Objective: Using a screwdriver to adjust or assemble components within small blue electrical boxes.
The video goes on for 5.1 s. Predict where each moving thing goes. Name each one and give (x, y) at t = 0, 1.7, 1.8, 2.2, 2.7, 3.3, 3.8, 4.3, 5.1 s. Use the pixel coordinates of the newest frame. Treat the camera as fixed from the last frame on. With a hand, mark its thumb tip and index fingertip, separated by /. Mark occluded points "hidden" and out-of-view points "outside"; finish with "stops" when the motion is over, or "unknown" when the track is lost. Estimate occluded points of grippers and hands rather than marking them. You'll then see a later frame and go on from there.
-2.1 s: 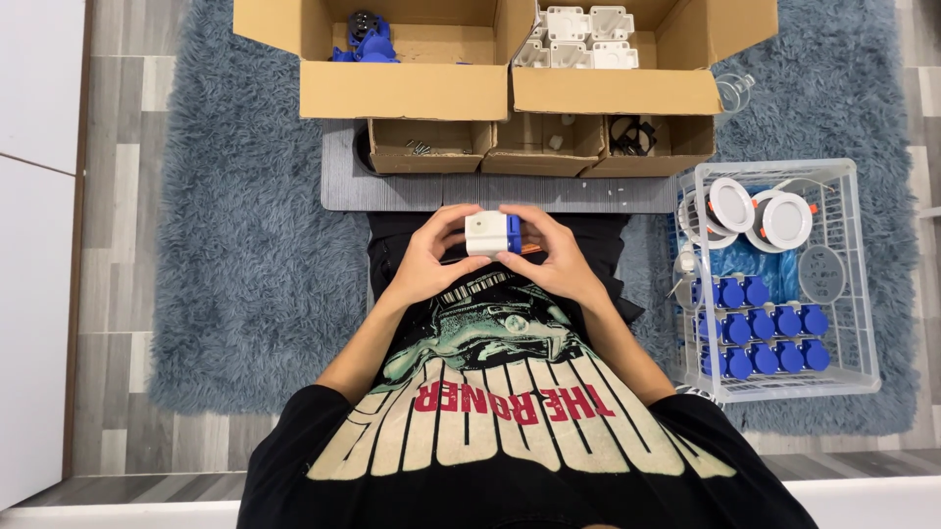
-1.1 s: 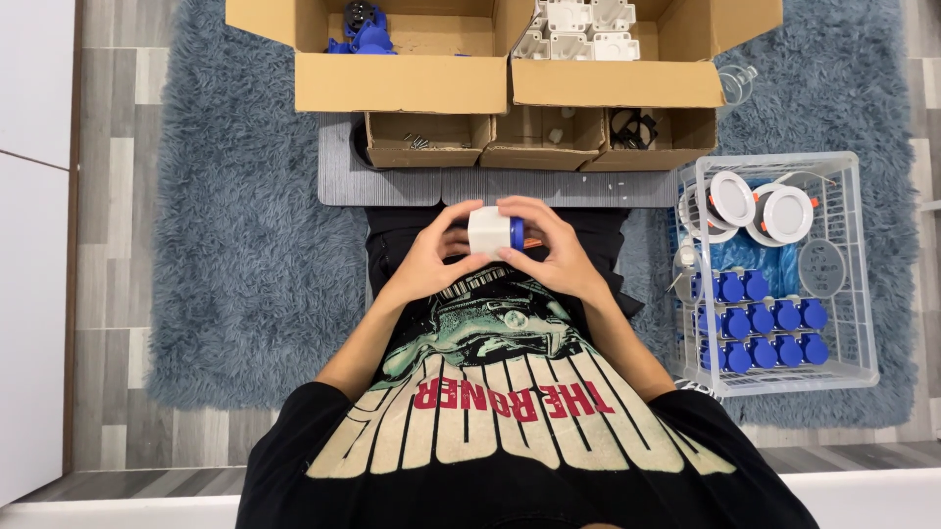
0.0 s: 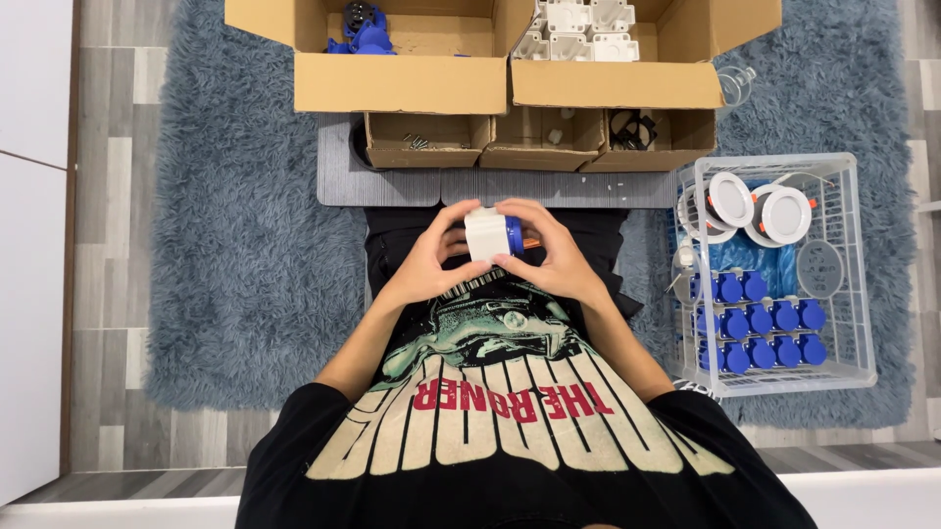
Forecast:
assembled blue and white socket box: (493, 235) hidden (801, 191) (781, 273) (776, 274) stops
left hand: (489, 269)/(478, 203) (492, 271)/(508, 237) (510, 289)/(526, 255) (546, 403)/(555, 397) (528, 394)/(524, 399) (423, 25)/outside (394, 48)/(377, 26) (392, 50)/(351, 36) (395, 35)/(377, 17)

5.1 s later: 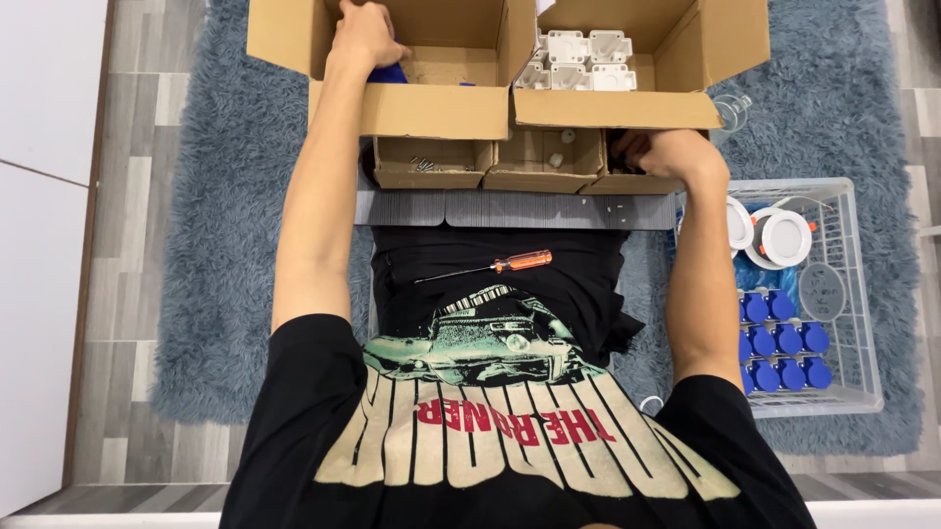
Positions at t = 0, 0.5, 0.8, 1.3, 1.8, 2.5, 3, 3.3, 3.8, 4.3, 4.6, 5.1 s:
blue socket cover with black core: hidden (402, 17) (464, 146) (503, 233) (502, 226) (502, 216) stops
black gasket: hidden (635, 148) (652, 154) (602, 194) (541, 213) (533, 223) (523, 216) (521, 216) (518, 216) (512, 210) stops
left hand: (402, 59)/(384, 43) (416, 31)/(400, 11) (473, 171)/(478, 132) (507, 258)/(519, 218) (502, 249)/(512, 211) (513, 232)/(523, 225) (502, 220)/(510, 224) (502, 223)/(508, 222) (502, 226)/(506, 228) (496, 216)/(501, 219) stops
right hand: (647, 154)/(626, 144) (654, 147)/(640, 139) (678, 157)/(667, 146) (617, 190)/(621, 165) (560, 213)/(558, 201) (547, 222)/(549, 206) (538, 232)/(537, 208) (535, 227)/(535, 217) (535, 225)/(533, 221) (529, 218)/(525, 217) stops

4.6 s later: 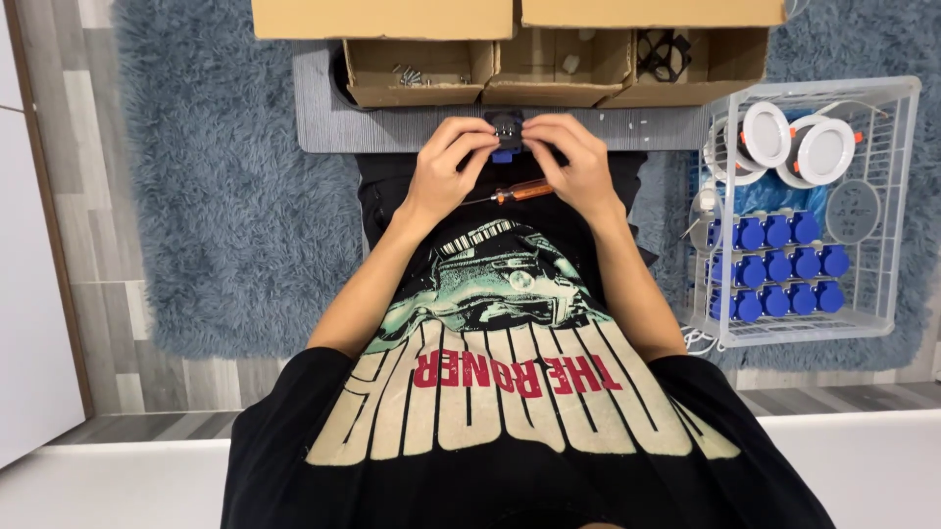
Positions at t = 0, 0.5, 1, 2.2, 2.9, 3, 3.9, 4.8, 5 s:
blue socket cover with black core: (504, 135) (506, 139) (508, 137) (507, 134) (503, 137) (501, 135) (501, 135) (487, 137) (479, 131)
black gasket: (507, 129) (507, 133) (508, 132) (507, 132) (503, 136) (502, 135) (503, 134) (489, 138) (480, 132)
left hand: (493, 141)/(496, 142) (492, 141)/(497, 144) (493, 141)/(496, 145) (514, 164)/(491, 117) (508, 170)/(485, 114) (508, 170)/(484, 113) (510, 163)/(498, 110) (496, 169)/(479, 109) (485, 165)/(469, 101)
right hand: (529, 138)/(524, 136) (528, 141)/(523, 140) (527, 141)/(521, 141) (526, 145)/(523, 145) (519, 158)/(520, 154) (518, 157)/(518, 153) outside outside outside

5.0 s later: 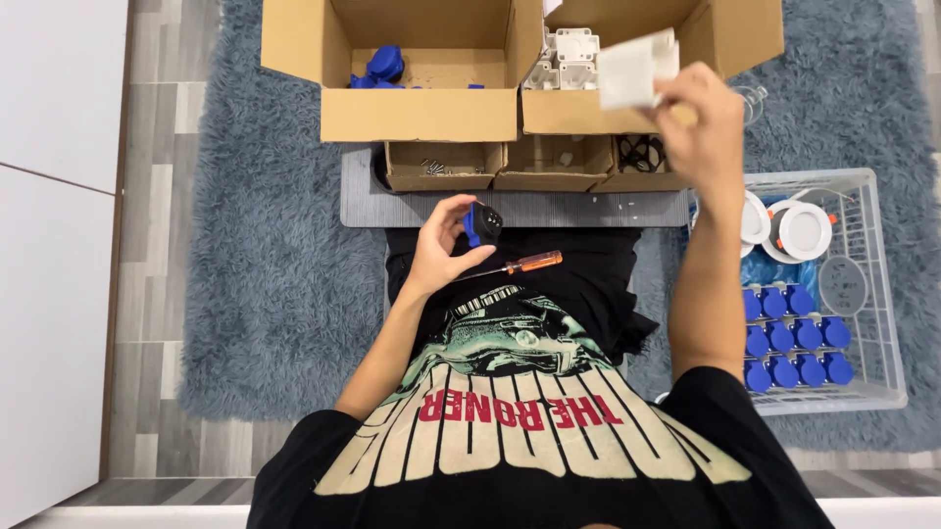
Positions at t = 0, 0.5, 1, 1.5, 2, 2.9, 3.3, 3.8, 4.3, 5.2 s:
blue socket cover with black core: (482, 225) (454, 210) (477, 237) (501, 241) (502, 236) (472, 243) (466, 238) (465, 239) (472, 243) (456, 232)
black gasket: (484, 225) (455, 210) hidden hidden hidden hidden hidden hidden hidden hidden
white socket housing: (637, 71) (544, 191) (515, 234) (520, 236) (522, 234) (480, 222) (478, 223) (480, 223) (491, 233) (475, 223)
left hand: (489, 252)/(474, 201) (472, 240)/(451, 186) (494, 262)/(475, 214) (511, 261)/(499, 217) (510, 255)/(499, 209) (485, 237)/(477, 207) (490, 241)/(475, 207) (491, 240)/(477, 208) (493, 239)/(489, 215) (475, 226)/(470, 205)
right hand: (639, 103)/(645, 87) (542, 219)/(546, 211) (513, 256)/(514, 217) (505, 258)/(513, 216) (504, 252)/(513, 213) (515, 151)/(521, 153) (511, 139)/(536, 146) (512, 147)/(541, 156) (512, 128)/(544, 144) (513, 225)/(510, 211)

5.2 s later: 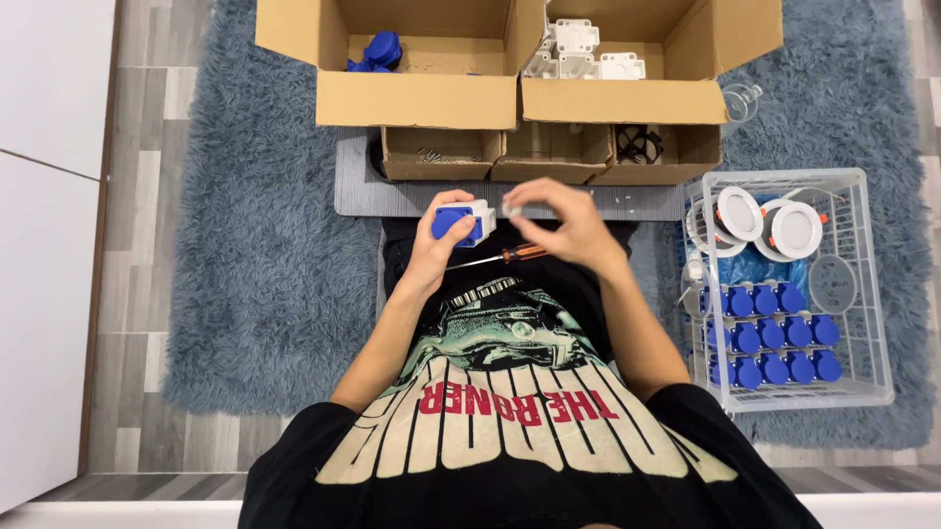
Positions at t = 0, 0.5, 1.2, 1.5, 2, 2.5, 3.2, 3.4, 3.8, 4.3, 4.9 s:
blue socket cover with black core: (456, 225) (459, 227) (467, 231) (475, 231) (488, 232) (464, 205) (482, 201) stops
small white plug: (510, 209) (497, 223) (501, 227) (506, 224) (499, 208) (492, 192) hidden hidden hidden hidden hidden
orange-handled screwdriver: (506, 256) (506, 256) (506, 256) (506, 256) (505, 255) (504, 254) (527, 252) (556, 218) (532, 146) (510, 148) (513, 154)
left hand: (475, 219)/(471, 198) (478, 221)/(473, 199) (493, 231)/(483, 204) (503, 233)/(486, 199) (517, 235)/(492, 197) (499, 228)/(466, 180) (499, 219)/(477, 180) (501, 219)/(478, 181) (504, 219)/(477, 182) (475, 200)/(457, 172) (457, 157)/(451, 138)
right hand: (514, 218)/(512, 204) (505, 232)/(499, 220) (502, 235)/(505, 226) (507, 219)/(510, 212) (520, 210)/(514, 208) (520, 254)/(517, 242) (557, 259)/(551, 237) (592, 223)/(605, 196) (561, 147)/(590, 121) (528, 150)/(544, 129) (533, 150)/(549, 127)

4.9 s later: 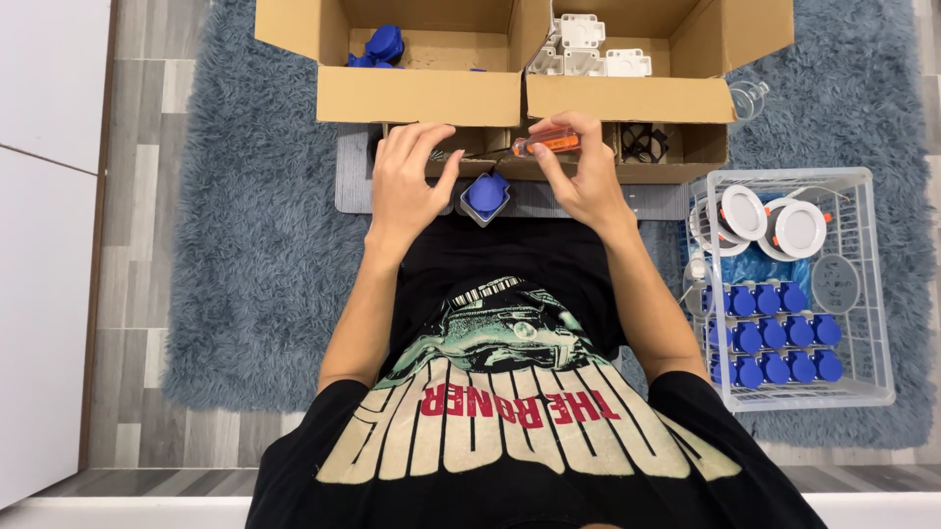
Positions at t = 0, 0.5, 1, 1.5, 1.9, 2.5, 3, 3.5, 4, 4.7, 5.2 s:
orange-handled screwdriver: (519, 147) (572, 134) (583, 133) (590, 132) (585, 137) (596, 150) (568, 140) (545, 146) (542, 149) (532, 148) (529, 159)
small metal screw: hidden (452, 139) (450, 138) (452, 137) (446, 144) (515, 199) (510, 187) (512, 191) (512, 194) hidden hidden
left hand: (460, 151)/(455, 131) (463, 149)/(458, 125) (460, 149)/(459, 132) (453, 151)/(446, 141) (449, 154)/(444, 142) (490, 224)/(485, 184) (496, 226)/(497, 183) (504, 229)/(503, 185) (508, 231)/(503, 187) stops
right hand: (537, 144)/(554, 121) (617, 129)/(655, 100) (632, 127)/(670, 98) (645, 128)/(682, 98) (628, 141)/(679, 103) (628, 127)/(695, 72) (590, 123)/(628, 82) (566, 143)/(581, 75) (521, 134)/(563, 74) (511, 137)/(536, 77) (545, 162)/(536, 98)

